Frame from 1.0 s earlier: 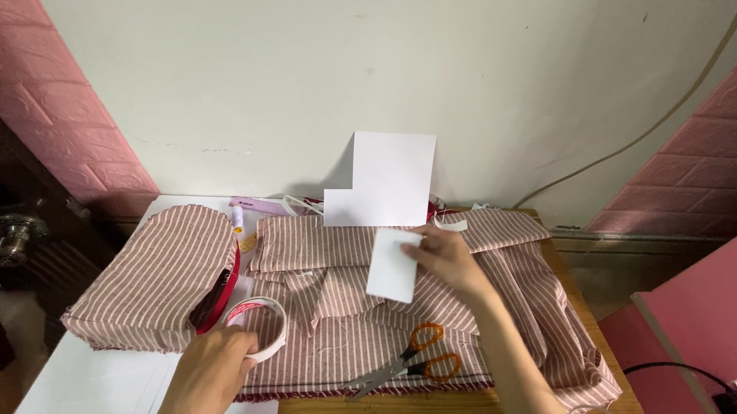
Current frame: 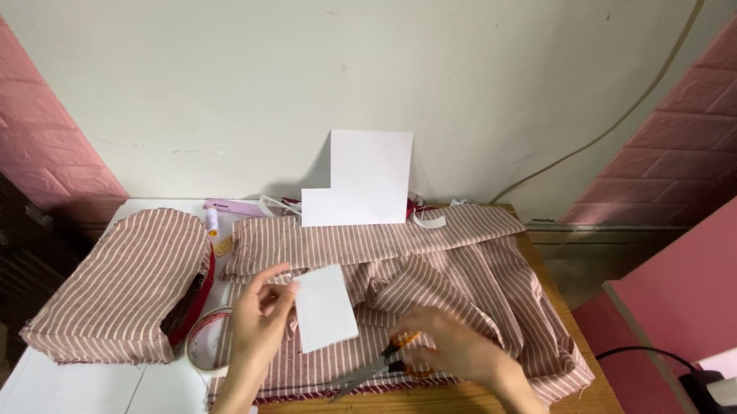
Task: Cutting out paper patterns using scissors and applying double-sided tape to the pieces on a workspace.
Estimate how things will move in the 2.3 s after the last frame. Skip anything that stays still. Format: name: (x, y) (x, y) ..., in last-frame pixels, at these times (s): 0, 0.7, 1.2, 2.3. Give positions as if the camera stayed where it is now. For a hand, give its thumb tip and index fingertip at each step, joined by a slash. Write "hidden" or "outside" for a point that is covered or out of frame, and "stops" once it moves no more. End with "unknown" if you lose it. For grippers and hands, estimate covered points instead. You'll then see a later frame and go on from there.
small white paper rectangle: (325, 307) (359, 298) (313, 321) (393, 307)
orange-handled scissors: (381, 363) (515, 275) (453, 321) (485, 328)
left hand: (295, 290)/(289, 269) (329, 286)/(327, 258) (299, 294)/(302, 273) (369, 299)/(389, 281)
right hand: (404, 351)/(390, 333) (508, 324)/(502, 278) (444, 331)/(442, 324) (481, 343)/(463, 340)

